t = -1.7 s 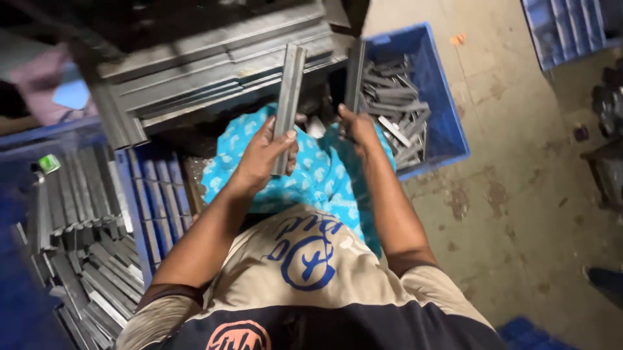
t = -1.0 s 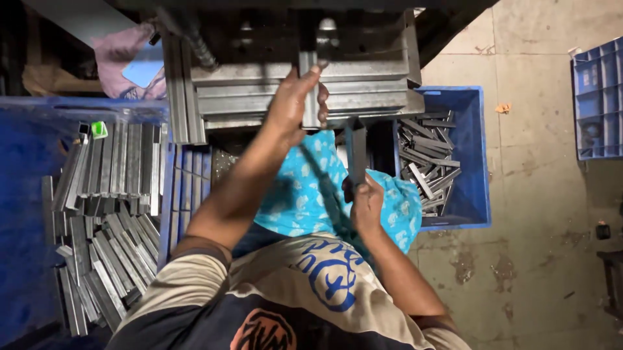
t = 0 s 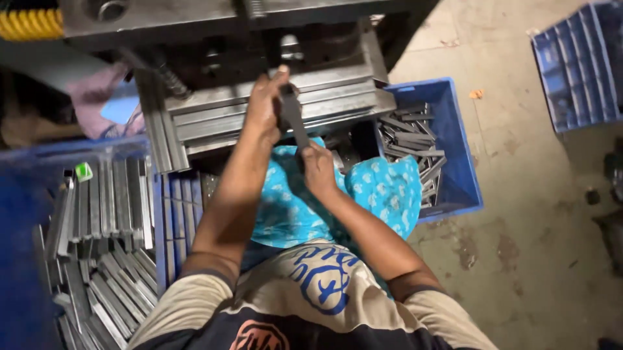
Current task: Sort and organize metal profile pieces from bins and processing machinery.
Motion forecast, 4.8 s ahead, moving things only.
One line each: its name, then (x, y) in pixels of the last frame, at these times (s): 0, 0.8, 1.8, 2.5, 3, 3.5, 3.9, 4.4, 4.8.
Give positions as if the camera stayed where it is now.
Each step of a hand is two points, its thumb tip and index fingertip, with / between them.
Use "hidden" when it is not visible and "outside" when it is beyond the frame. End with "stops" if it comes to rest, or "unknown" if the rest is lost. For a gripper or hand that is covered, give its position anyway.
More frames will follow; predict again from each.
square metal tube: (276, 78) (259, 83) (344, 163) (306, 162) (273, 106) (261, 128) (291, 93) (297, 104) (297, 105)
square metal tube: (295, 122) (319, 186) (292, 104) (298, 90) (307, 95) (295, 93) (330, 163) (319, 183) (323, 177)
left hand: (283, 70)/(283, 80) (266, 116)/(263, 99) (298, 89)/(306, 88) (288, 193)/(289, 181) (282, 102)/(287, 113) (269, 137)/(273, 136) (297, 83)/(308, 83) (298, 80)/(309, 80) (293, 81)/(296, 94)
right hand: (310, 153)/(305, 162) (342, 226)/(324, 208) (339, 189)/(334, 207) (343, 123)/(306, 149) (301, 85)/(295, 107) (290, 93)/(290, 109) (335, 184)/(329, 194) (309, 182)/(303, 183) (310, 175)/(301, 181)

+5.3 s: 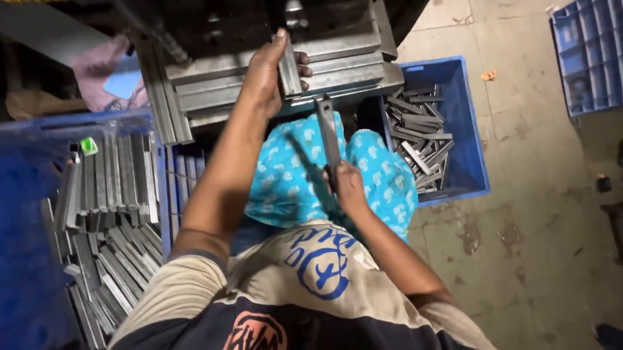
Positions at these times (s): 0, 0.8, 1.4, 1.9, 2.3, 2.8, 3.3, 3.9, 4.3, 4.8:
square metal tube: (287, 58) (283, 64) (337, 67) (346, 144) (321, 120) (371, 178) (382, 168) (401, 159) (412, 122) (456, 173)
square metal tube: (330, 141) (334, 180) (290, 143) (308, 75) (305, 76) (294, 81) (307, 75) (309, 85) (401, 115) (448, 172)
left hand: (282, 36)/(292, 50) (288, 100)/(291, 82) (297, 163)/(304, 152) (313, 46)/(318, 51) (309, 43)/(311, 55) (294, 42)/(301, 60) (307, 44)/(313, 62) (316, 72)/(322, 81) (401, 140)/(391, 117) (325, 125)/(324, 106)
right hand: (344, 164)/(327, 177) (361, 220)/(339, 200) (349, 67)/(325, 77) (351, 165)/(342, 180) (332, 148)/(325, 154) (370, 221)/(361, 202) (380, 219)/(366, 189) (385, 208)/(380, 182) (378, 177)/(400, 148) (443, 191)/(438, 189)

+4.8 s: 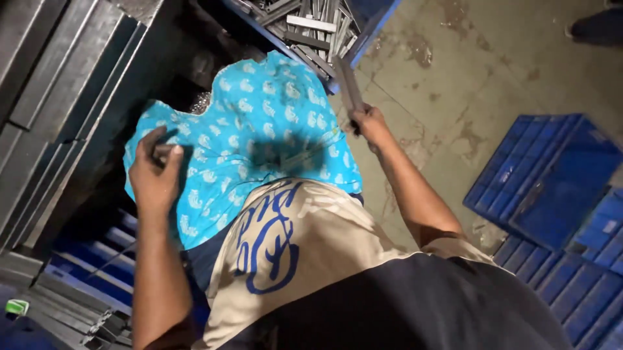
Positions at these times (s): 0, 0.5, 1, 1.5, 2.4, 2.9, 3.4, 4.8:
square metal tube: (351, 89) (356, 140) (341, 18) hidden hidden hidden hidden hidden
square metal tube: (345, 93) (352, 142) (335, 21) hidden hidden hidden hidden hidden
square metal tube: hidden hidden hidden hidden (167, 67) (167, 104) (184, 119) (134, 154)
square metal tube: hidden hidden hidden hidden (179, 78) (175, 108) (214, 98) (285, 218)
left hand: (186, 149)/(170, 129) (205, 143)/(196, 138) (205, 145)/(199, 144) (215, 151)/(208, 147) (220, 149)/(216, 150) (182, 116)/(194, 101) (208, 135)/(198, 117) (119, 139)/(130, 116)
right hand: (351, 114)/(348, 114) (361, 136)/(356, 142) (349, 17)/(342, 28) (329, 59)/(324, 64) (203, 23)/(210, 1) (218, 97)/(217, 75) (238, 155)/(232, 137) (261, 238)/(249, 215)

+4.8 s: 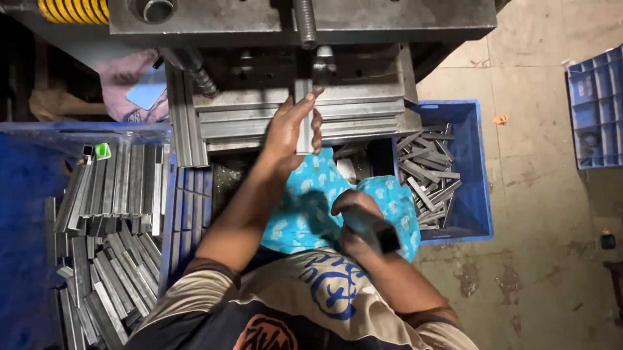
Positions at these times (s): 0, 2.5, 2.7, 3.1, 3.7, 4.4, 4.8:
square metal tube: (305, 112) (332, 163) (320, 146) (290, 96) (295, 77) (292, 85) (294, 44)
square metal tube: (370, 229) (332, 59) (332, 59) (331, 88) (304, 115) (310, 126) (383, 173)
left hand: (311, 97)/(322, 90) (291, 100)/(298, 98) (299, 173)/(308, 156) (296, 96)/(311, 93) (300, 60)/(304, 71) (296, 58)/(299, 72) (296, 82)/(306, 78)
right hand: (350, 227)/(339, 208) (369, 173)/(345, 186) (362, 106)/(337, 134) (313, 122)/(310, 136) (307, 160)/(307, 156) (324, 146)/(311, 161) (391, 182)/(370, 197)

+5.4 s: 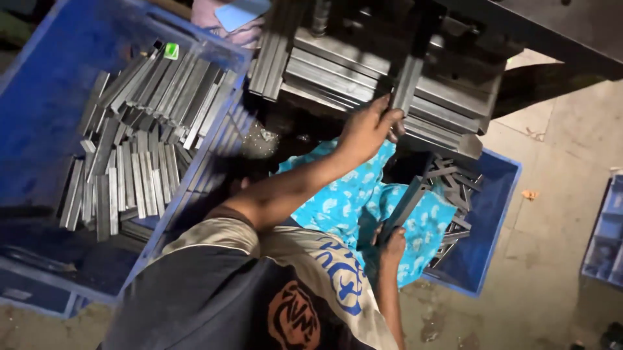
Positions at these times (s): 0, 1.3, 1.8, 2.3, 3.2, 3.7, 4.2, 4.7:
square metal tube: (407, 86) (373, 131) (347, 194) (369, 131) (378, 103) (402, 150) (425, 239) (454, 236)
square metal tube: (403, 211) (385, 118) (382, 105) (410, 115) (414, 214) (456, 196) (451, 246) (471, 241)
left hand: (399, 112)/(402, 102) (370, 121)/(374, 121) (376, 85)/(372, 98) (369, 145)/(372, 145) (386, 84)/(390, 95) (406, 167)/(403, 157) (369, 179)/(374, 160) (359, 175)/(353, 170)
right hand: (404, 228)/(378, 229) (366, 133)/(355, 145) (351, 233)/(341, 216) (391, 118)/(378, 118) (389, 244)/(377, 227) (387, 221)/(404, 198) (420, 261)/(409, 261) (463, 239)/(453, 242)

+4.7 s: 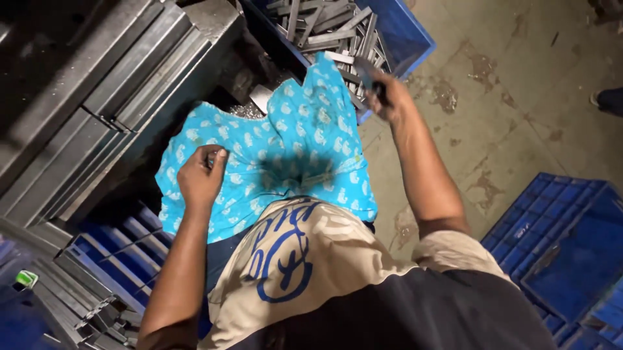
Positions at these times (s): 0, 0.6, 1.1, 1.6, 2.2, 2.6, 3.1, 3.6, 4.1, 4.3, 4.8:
square metal tube: hidden hidden hidden hidden hidden hidden (110, 153) (129, 135) (102, 137) (105, 129) (108, 125)
square metal tube: hidden hidden hidden hidden hidden hidden (107, 165) (157, 98) (221, 136) (222, 137) (173, 153)
left hand: (225, 150)/(219, 149) (224, 149)/(220, 150) (230, 150)/(227, 149) (225, 160)/(220, 157) (229, 155)/(227, 152) (211, 146)/(219, 149) (154, 157)/(149, 144) (151, 155)/(154, 148) (123, 157)/(130, 131) (92, 118)/(113, 100) (88, 107)/(110, 112)
right hand: (376, 72)/(372, 84) (363, 77)/(356, 84) (399, 105)/(392, 105) (276, 47)/(275, 48) outside (158, 95)/(173, 99) (178, 173)/(162, 143) (187, 142)/(187, 148) (211, 169)/(221, 173) (226, 173)/(238, 179) (200, 175)/(206, 180)

